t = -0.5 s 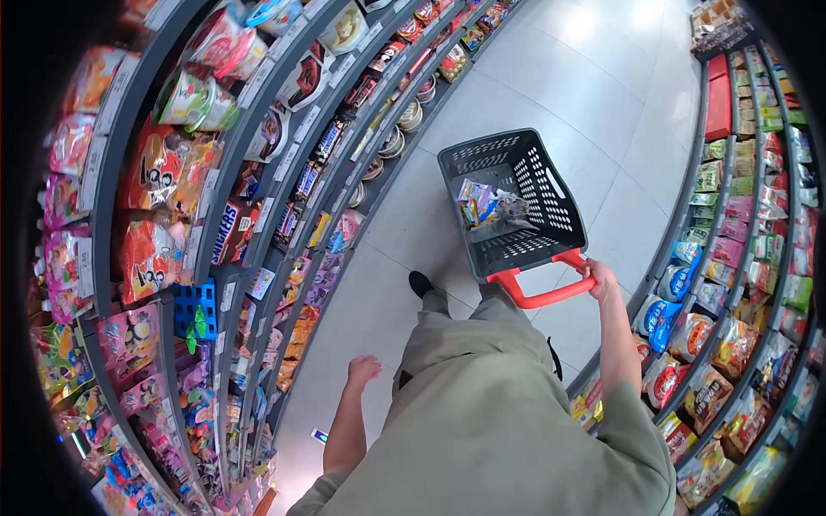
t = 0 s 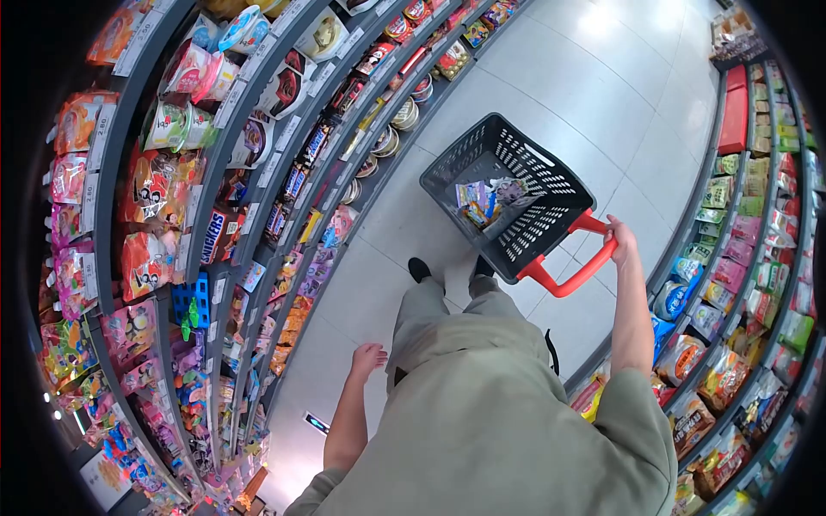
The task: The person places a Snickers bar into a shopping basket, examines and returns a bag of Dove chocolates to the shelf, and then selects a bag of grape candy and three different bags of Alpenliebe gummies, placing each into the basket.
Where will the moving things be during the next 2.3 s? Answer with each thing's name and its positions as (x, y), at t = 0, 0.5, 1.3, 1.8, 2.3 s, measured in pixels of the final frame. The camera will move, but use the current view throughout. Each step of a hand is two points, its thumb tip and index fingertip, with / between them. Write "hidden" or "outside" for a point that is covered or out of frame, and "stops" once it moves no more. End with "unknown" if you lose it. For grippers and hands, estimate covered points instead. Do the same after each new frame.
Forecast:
left hand: (379, 346)/(383, 347) (362, 322)/(367, 324) (354, 314)/(357, 318) (377, 322)/(380, 329) (383, 323)/(387, 329)
right hand: (607, 227)/(606, 215) (621, 218)/(621, 219) (587, 182)/(599, 168) (519, 200)/(523, 210) (503, 220)/(511, 228)

